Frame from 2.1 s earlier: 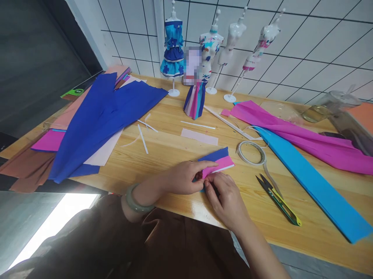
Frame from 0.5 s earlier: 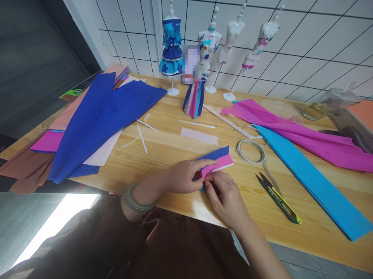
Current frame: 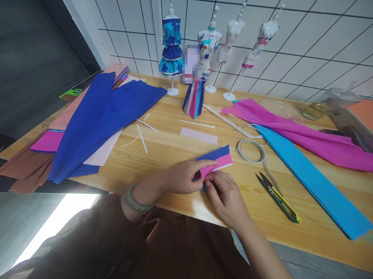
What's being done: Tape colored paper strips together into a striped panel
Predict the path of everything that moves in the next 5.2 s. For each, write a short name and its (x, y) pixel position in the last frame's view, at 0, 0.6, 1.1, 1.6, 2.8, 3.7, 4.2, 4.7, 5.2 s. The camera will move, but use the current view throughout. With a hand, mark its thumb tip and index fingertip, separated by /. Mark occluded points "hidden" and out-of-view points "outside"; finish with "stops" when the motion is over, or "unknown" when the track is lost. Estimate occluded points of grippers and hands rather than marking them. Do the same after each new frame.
navy and pink paper panel: (217, 160) (218, 161) (210, 161) (210, 163) (202, 160) (195, 162) stops
short turquoise paper strip: hidden (195, 185) (195, 185) (195, 185) (195, 185) (195, 185) (195, 185) (193, 185) (194, 193)
white tape backing strip: (222, 167) (223, 167) (219, 171) (250, 170) (302, 178) stops
left hand: (203, 182)/(220, 165) (202, 181)/(220, 164) (199, 177)/(212, 154) (196, 173)/(204, 144) (182, 166)/(200, 147) (172, 164)/(183, 157) (172, 168)/(182, 161) (172, 170)/(180, 159) (171, 170)/(181, 157)
right hand: (208, 184)/(204, 184) (208, 183)/(206, 185) (225, 175)/(223, 178) (274, 175)/(271, 177) (283, 197)/(284, 196) (222, 165)/(220, 159) (221, 171)/(217, 167) (214, 186)/(211, 182) (221, 193)/(215, 192)

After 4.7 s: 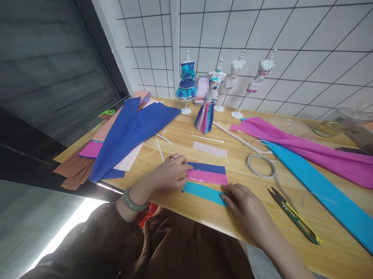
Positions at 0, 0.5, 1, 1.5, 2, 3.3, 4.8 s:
short turquoise paper strip: (205, 193) (206, 200) (208, 192) (208, 185) (207, 179) (209, 173) (207, 171)
left hand: (186, 178)/(193, 169) (186, 177)/(194, 166) (194, 201)/(194, 187) (190, 180)/(190, 185) (189, 176)/(187, 182) (189, 176)/(187, 182) (188, 176)/(185, 180)
right hand: (225, 195)/(222, 192) (231, 201)/(226, 201) (232, 198)/(226, 196) (231, 188)/(226, 186) (228, 184)/(228, 185) (228, 183)/(230, 178) (227, 182)/(229, 184)

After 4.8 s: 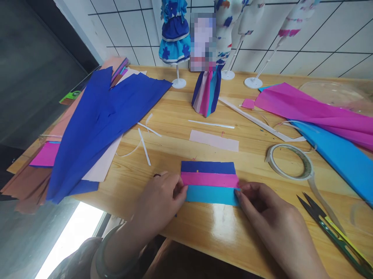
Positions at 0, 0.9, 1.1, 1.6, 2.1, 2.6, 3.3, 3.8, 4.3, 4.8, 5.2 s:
short turquoise paper strip: (212, 195) (201, 185) (214, 189) stops
white tape backing strip: hidden hidden hidden outside (258, 241) (227, 191) (194, 160) (190, 181) (238, 163) (194, 140) (182, 129)
white tape backing strip: (322, 201) (322, 201) (322, 201) (322, 201) (322, 201) (318, 185) (223, 162) (213, 191) (231, 191) hidden hidden
white tape backing strip: (287, 122) (287, 122) (287, 122) (287, 122) (287, 122) (287, 122) (287, 122) (273, 133) (249, 151) hidden hidden
white tape backing strip: hidden hidden hidden hidden (241, 100) (241, 100) (241, 100) (241, 100) (241, 100) (241, 100) (248, 97)
left hand: (184, 186)/(179, 191) (190, 218)/(199, 206) (189, 218)/(200, 207) (181, 218)/(195, 214) (288, 249)/(301, 261) (240, 190)/(241, 202) (215, 166)/(212, 176) (222, 200)/(206, 187) (262, 164)/(247, 175) (212, 138)/(208, 155) (198, 130)/(206, 141)
right hand: (240, 194)/(240, 191) (226, 221)/(220, 200) (266, 231)/(256, 208) (347, 215)/(330, 215) (259, 251)/(247, 256) (343, 200)/(339, 214) (306, 143)/(291, 138) unknown

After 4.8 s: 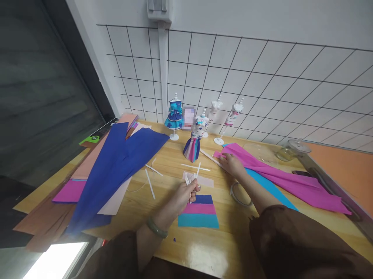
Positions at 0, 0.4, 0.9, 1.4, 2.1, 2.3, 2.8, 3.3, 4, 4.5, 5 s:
white double-sided tape strip: (195, 167) (195, 167) (195, 167) (189, 166) (190, 167) (188, 166) (184, 167) (200, 216) (200, 242) (201, 237) (206, 243)
white tape backing strip: (189, 181) (183, 174) (172, 169) (174, 170) (173, 170) (169, 167) (163, 157) (172, 154) stops
white tape backing strip: (211, 157) (215, 156) (169, 162) (175, 162) (174, 162) (170, 157) hidden hidden hidden hidden hidden
left hand: (198, 179)/(196, 189) (190, 174)/(195, 180) (178, 171)/(181, 175) (178, 171)/(181, 176) (177, 171)/(181, 177) (174, 168)/(176, 174) (162, 161)/(163, 162) (172, 160)/(174, 153) (187, 237)/(186, 245) (186, 231)/(184, 244) (180, 258)/(188, 251)
right hand: (221, 159)/(222, 156) (218, 162)/(220, 151) (198, 171)/(197, 165) (196, 175)/(197, 171) (197, 173)/(198, 169) (196, 172)/(197, 167) (199, 173)/(196, 175) (213, 221)/(217, 226) (215, 243)/(216, 252) (214, 245)/(212, 247) (228, 241)/(224, 223)

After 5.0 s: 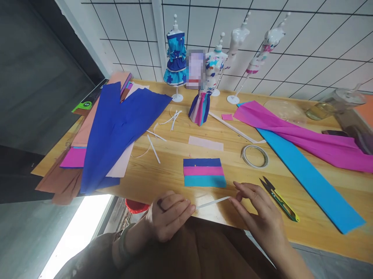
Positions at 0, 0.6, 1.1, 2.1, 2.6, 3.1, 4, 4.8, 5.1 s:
white double-sided tape strip: (213, 202) (209, 203) (212, 203) (223, 199) (219, 200) (219, 201) (207, 188) stops
left hand: (186, 214)/(194, 209) (182, 210)/(189, 207) (182, 210)/(188, 206) (196, 215)/(190, 205) (196, 215)/(194, 206) (192, 207)/(192, 208) (185, 187)/(183, 195) (184, 183)/(184, 190) (184, 183)/(183, 190)
right hand: (236, 200)/(234, 185) (237, 205)/(229, 199) (238, 204)/(232, 202) (250, 205)/(248, 202) (246, 205)/(242, 202) (244, 206)/(240, 202) (227, 186)/(230, 179) (228, 186)/(226, 178) (228, 186)/(227, 178)

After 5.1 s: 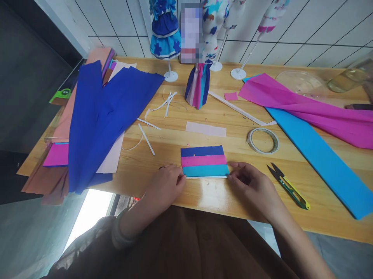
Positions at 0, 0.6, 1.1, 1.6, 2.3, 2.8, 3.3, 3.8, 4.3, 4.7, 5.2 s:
left hand: (182, 176)/(181, 183) (182, 176)/(181, 183) (182, 176)/(181, 183) (183, 176)/(181, 182) (183, 177)/(181, 180) (183, 177)/(181, 180) (179, 177)/(177, 180) (173, 177)/(172, 182) stops
right hand: (232, 177)/(229, 167) (231, 176)/(229, 165) (231, 176)/(229, 165) (230, 176)/(228, 165) (237, 173)/(239, 165) (205, 198)/(195, 184) (200, 197)/(187, 183) (198, 202)/(179, 187) (192, 200)/(176, 188) (190, 200)/(175, 188) (190, 201)/(172, 188)

